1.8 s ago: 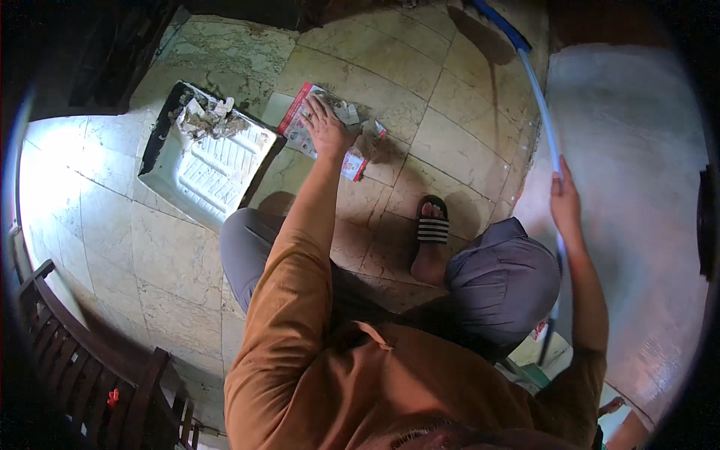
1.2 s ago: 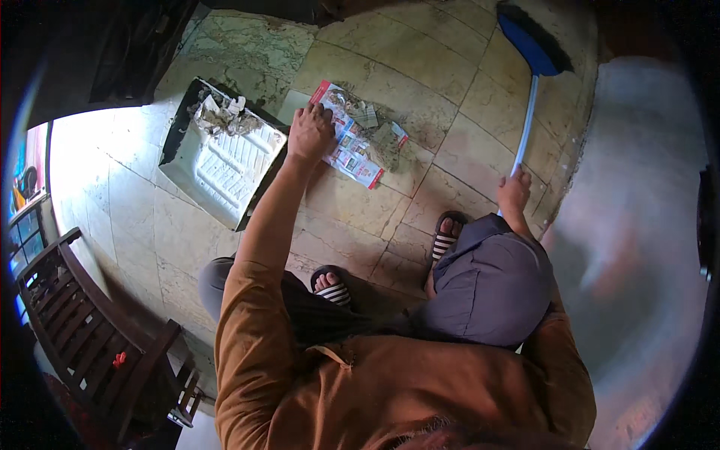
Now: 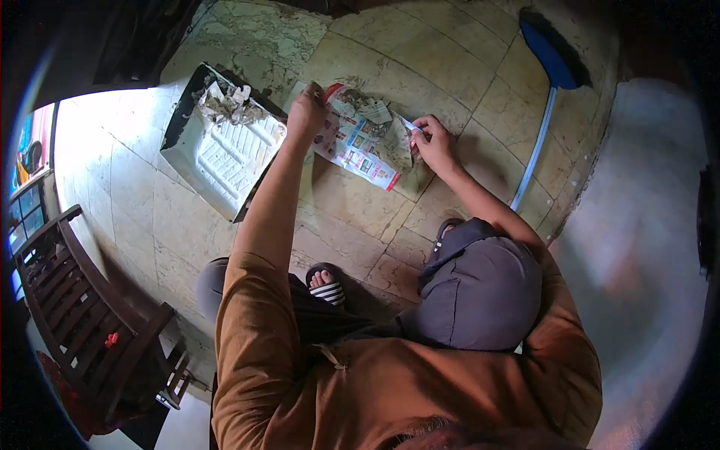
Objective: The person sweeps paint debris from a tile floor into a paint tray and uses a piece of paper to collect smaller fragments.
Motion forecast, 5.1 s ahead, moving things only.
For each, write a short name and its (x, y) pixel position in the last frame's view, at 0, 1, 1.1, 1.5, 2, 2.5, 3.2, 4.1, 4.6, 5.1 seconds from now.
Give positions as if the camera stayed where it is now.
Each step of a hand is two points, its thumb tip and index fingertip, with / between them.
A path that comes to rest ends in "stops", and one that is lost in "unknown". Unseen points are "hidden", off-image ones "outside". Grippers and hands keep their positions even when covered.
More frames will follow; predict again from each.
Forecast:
blue broom with black bristles: (541, 137) (541, 137) (541, 137) (541, 137) (541, 137) (548, 138) (596, 126) (573, 171) (562, 195) hidden
red-edged printed paper flyer: (358, 139) (232, 149) (236, 141) (232, 168) (297, 185) (309, 203) (309, 189) (306, 190) (315, 188) (341, 182)
small bunch of paint debris scraps: (377, 119) (234, 119) (238, 106) (227, 140) hidden hidden hidden hidden hidden hidden
left hand: (324, 99)/(320, 95) (188, 133)/(188, 131) (192, 132)/(192, 131) (188, 168)/(190, 167) (237, 139)/(238, 133) (255, 149)/(254, 145) (266, 133)/(264, 131) (260, 138)/(259, 131) (272, 134)/(272, 130) (289, 138)/(290, 135)
right hand: (413, 130)/(414, 126) (265, 102)/(267, 100) (271, 110)/(270, 112) (264, 136)/(265, 138) (475, 94)/(491, 80) (532, 171)/(542, 175) (596, 190)/(606, 166) (627, 221)/(620, 190) (624, 254)/(620, 218) unknown

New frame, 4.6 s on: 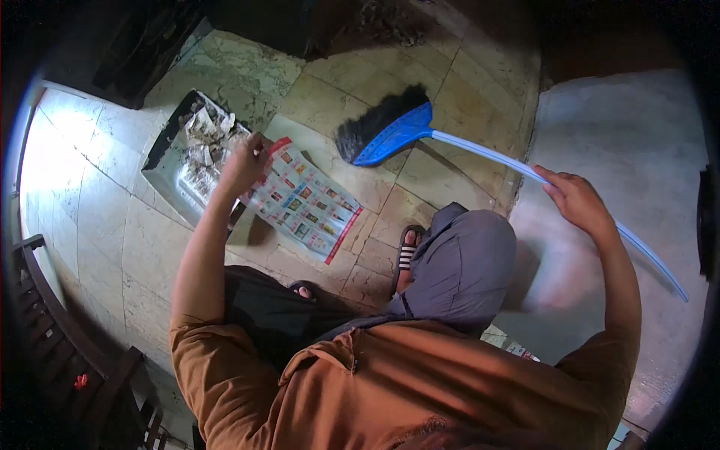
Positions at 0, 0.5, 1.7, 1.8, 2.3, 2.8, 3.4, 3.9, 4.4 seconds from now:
blue broom with black bristles: (495, 155) (558, 22) outside outside outside outside outside outside outside
red-edged printed paper flyer: (302, 200) (324, 193) (330, 193) (342, 189) (329, 192) (324, 194) stops
large pile of paint debris scraps: (388, 22) (388, 22) (388, 22) (388, 22) (388, 22) (388, 22) (388, 22) (388, 22) (432, 10)
left hand: (266, 152)/(264, 149) (278, 157)/(278, 156) (286, 164)/(285, 163) (291, 159)/(290, 158) (277, 169)/(278, 167) (275, 171)/(276, 169) (271, 169)/(272, 166) (269, 171)/(267, 171) (268, 173)/(266, 172)
right hand: (551, 186)/(540, 166) (597, 76)/(589, 61) outside outside (572, 20)/(564, 7) (521, 21)/(504, 2) (517, 11)/outside outside (598, 38)/(587, 22)

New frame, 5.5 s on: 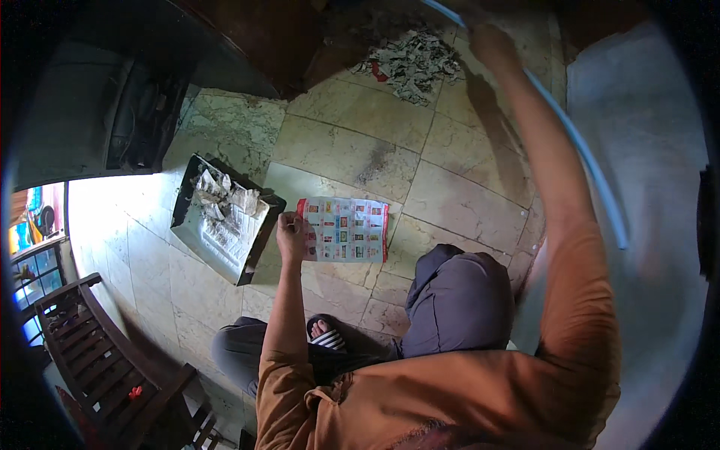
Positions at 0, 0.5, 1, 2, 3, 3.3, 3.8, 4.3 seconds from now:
blue broom with black bristles: (452, 16) (490, 21) (444, 34) (498, 57) (532, 56) (555, 62) (511, 50) (517, 72)
red-edged printed paper flyer: (344, 231) (342, 235) (345, 233) (348, 227) (345, 224) (347, 224) (333, 226) (348, 195)
large pile of paint debris scraps: (411, 63) (411, 63) (411, 63) (396, 95) (393, 120) stops
left hand: (299, 218)/(297, 217) (296, 220)/(295, 217) (298, 216)/(298, 213) (304, 210)/(302, 208) (301, 208)/(298, 205) (308, 219)/(296, 219) (322, 237)/(316, 244) (329, 196)/(319, 195)
right hand: (472, 30)/(464, 14) (520, 30)/(508, 18) (467, 44)/(460, 36) (539, 69)/(532, 58) (586, 90)/(585, 74) (589, 83)/(591, 74) (537, 51)/(538, 49) (550, 75)/(554, 74)

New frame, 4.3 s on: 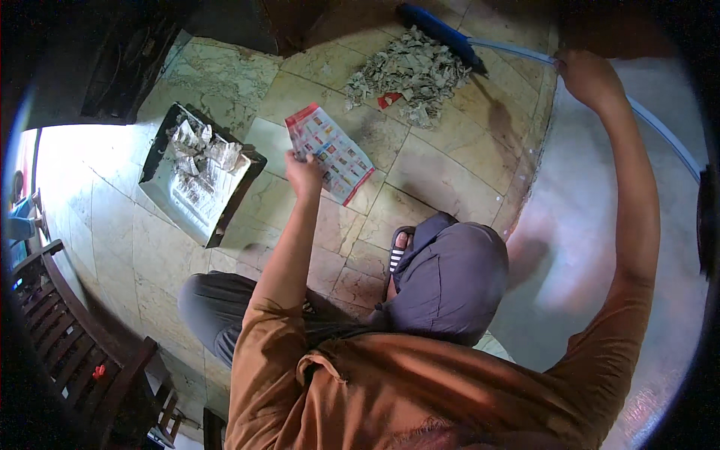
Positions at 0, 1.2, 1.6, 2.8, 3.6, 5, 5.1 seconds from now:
blue broom with black bristles: (529, 53) (522, 37) (484, 57) outside (116, 95) (385, 107) (419, 120)
red-edged printed paper flyer: (331, 154) (335, 137) (342, 139) (246, 166) (180, 220) (148, 193) (151, 189)
large pile of paint debris scraps: (409, 74) (409, 74) (351, 115) (228, 145) (171, 171) stops
left hand: (310, 153)/(300, 152) (317, 133)/(319, 129) (324, 130)/(327, 125) (224, 154)/(226, 146) (157, 205)/(164, 204) (127, 205)/(126, 189) (129, 201)/(127, 183)
right hand: (562, 62)/(566, 63) (571, 35)/(571, 30) (535, 54)/(535, 51) outside (108, 46)/(139, 8) (447, 119)/(430, 99) (488, 137)/(473, 116)

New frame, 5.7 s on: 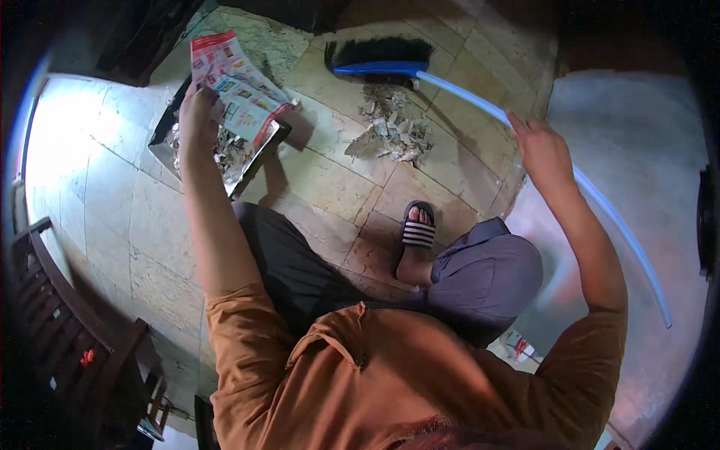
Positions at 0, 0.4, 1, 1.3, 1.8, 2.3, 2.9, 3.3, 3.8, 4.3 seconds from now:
blue broom with black bristles: (478, 102) (509, 146) (524, 132) (562, 88) (571, 157) (540, 131) (487, 85) (507, 90) (454, 96) (461, 118)
red-edged printed paper flyer: (238, 90) (274, 67) (283, 76) (298, 88) (344, 122) (359, 123) (360, 114) (358, 111) (354, 113) (345, 110)
left hand: (207, 92)/(212, 74) (252, 66)/(254, 64) (262, 67)/(269, 55) (284, 78)/(290, 74) (332, 114)/(335, 110) (346, 113)/(345, 109) (341, 111)/(343, 108) (342, 100)/(341, 100) (336, 102)/(339, 100) (340, 100)/(348, 94)
right hand: (521, 132)/(514, 111) (566, 213)/(559, 184) (587, 167)/(565, 140) (632, 139)/(621, 115) (611, 179)/(613, 175) (589, 160)/(589, 157) (511, 102)/(513, 94) (546, 127)/(547, 109) (487, 125)/(491, 108) (509, 155)/(510, 136)

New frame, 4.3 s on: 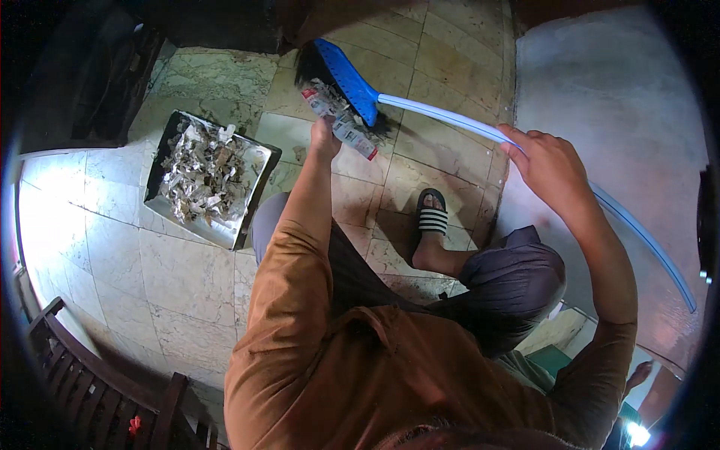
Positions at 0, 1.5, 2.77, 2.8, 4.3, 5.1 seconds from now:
blue broom with black bristles: (461, 120) (327, 90) (444, 117) (441, 122) (541, 47) (521, 74)
red-edged printed paper flyer: (341, 124) (169, 226) (183, 148) (186, 145) (261, 139) (276, 142)
left hand: (334, 115)/(339, 108) (152, 220)/(156, 208) (160, 151)/(165, 147) (160, 150)/(165, 147) (270, 155)/(273, 144) (321, 139)/(316, 109)
right hand: (509, 147)/(506, 129) (432, 113)/(416, 76) (518, 154)/(501, 131) (508, 154)/(490, 131) (620, 115)/(609, 86) (592, 132)/(585, 106)

